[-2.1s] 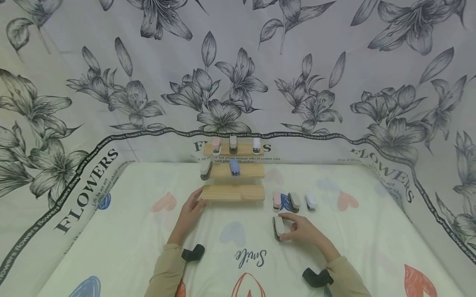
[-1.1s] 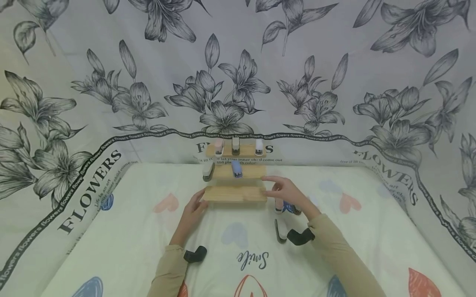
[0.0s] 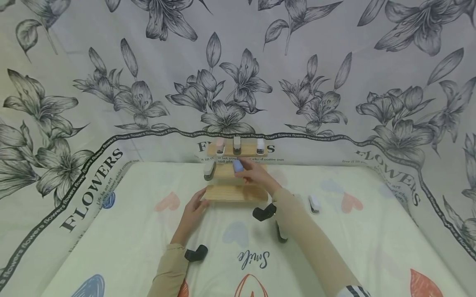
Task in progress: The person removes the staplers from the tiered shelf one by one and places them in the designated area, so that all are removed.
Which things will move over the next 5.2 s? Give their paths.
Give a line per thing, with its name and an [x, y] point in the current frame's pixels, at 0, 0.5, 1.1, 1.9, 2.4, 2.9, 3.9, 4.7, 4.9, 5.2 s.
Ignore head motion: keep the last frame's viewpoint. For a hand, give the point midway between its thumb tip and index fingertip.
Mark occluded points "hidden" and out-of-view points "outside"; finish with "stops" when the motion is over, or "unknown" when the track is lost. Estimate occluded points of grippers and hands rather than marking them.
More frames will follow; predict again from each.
blue stapler: [238, 167] [238, 168] [241, 170] [252, 175] [259, 181] [275, 192] [296, 222] [303, 228] stops
right hand: [231, 166] [231, 168] [234, 170] [246, 175] [253, 181] [269, 191] [291, 223] [298, 228] stops

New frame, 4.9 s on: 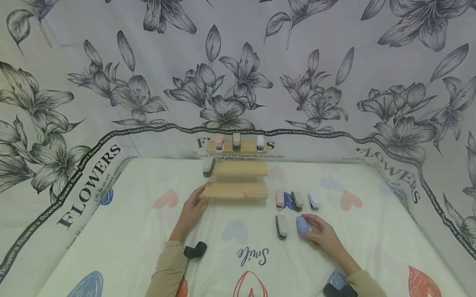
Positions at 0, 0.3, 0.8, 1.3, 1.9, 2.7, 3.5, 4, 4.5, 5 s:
gray stapler: [208, 167] [208, 167] [208, 167] [208, 167] [208, 167] [208, 167] [208, 167] [210, 167] [213, 170] [223, 175]
right hand: [297, 226] [297, 228] [298, 227] [298, 226] [287, 206] [247, 183] [211, 169] [202, 164] [206, 169] [217, 174]

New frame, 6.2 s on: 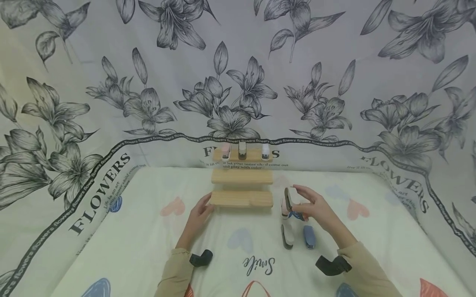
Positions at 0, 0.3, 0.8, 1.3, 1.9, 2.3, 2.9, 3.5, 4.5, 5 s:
gray stapler: [291, 198] [304, 208] [319, 223] [326, 231] [327, 236] stops
right hand: [288, 197] [302, 207] [318, 221] [325, 232] [326, 237] [326, 237] [328, 213] [282, 176] [262, 149] [260, 150]

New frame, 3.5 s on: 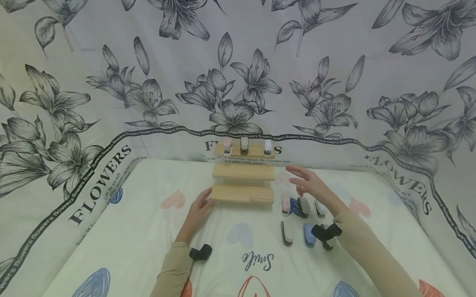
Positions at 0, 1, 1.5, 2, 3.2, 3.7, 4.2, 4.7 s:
white stapler: [268, 147] [268, 146] [268, 147] [270, 150] [286, 193] [290, 211] [287, 235] [290, 256]
right hand: [284, 174] [264, 145] [263, 146] [265, 150] [279, 192] [285, 212] [280, 238] [284, 259]

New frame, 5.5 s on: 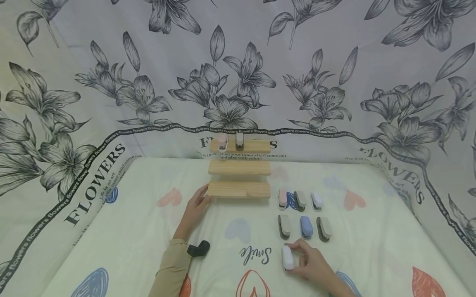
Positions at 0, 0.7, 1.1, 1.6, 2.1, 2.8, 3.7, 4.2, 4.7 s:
gray stapler: [239, 140] [239, 140] [239, 140] [239, 140] [239, 140] [239, 140] [239, 142] [241, 146] [254, 155]
right hand: [282, 261] [283, 263] [282, 262] [283, 225] [262, 165] [235, 138] [235, 137] [236, 141] [250, 150]

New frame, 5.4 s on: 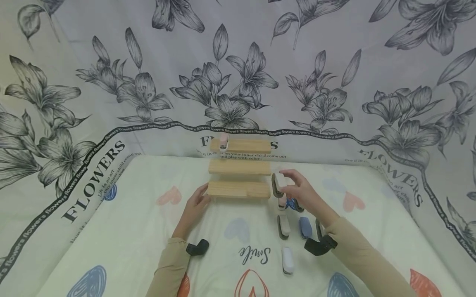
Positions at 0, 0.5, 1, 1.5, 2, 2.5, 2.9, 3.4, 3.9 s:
gray stapler: [278, 185] [288, 204] [297, 222] [306, 246] [314, 256] [313, 260] stops
right hand: [275, 180] [286, 201] [294, 220] [303, 243] [310, 252] [311, 257] [313, 263] [311, 263] [312, 229]

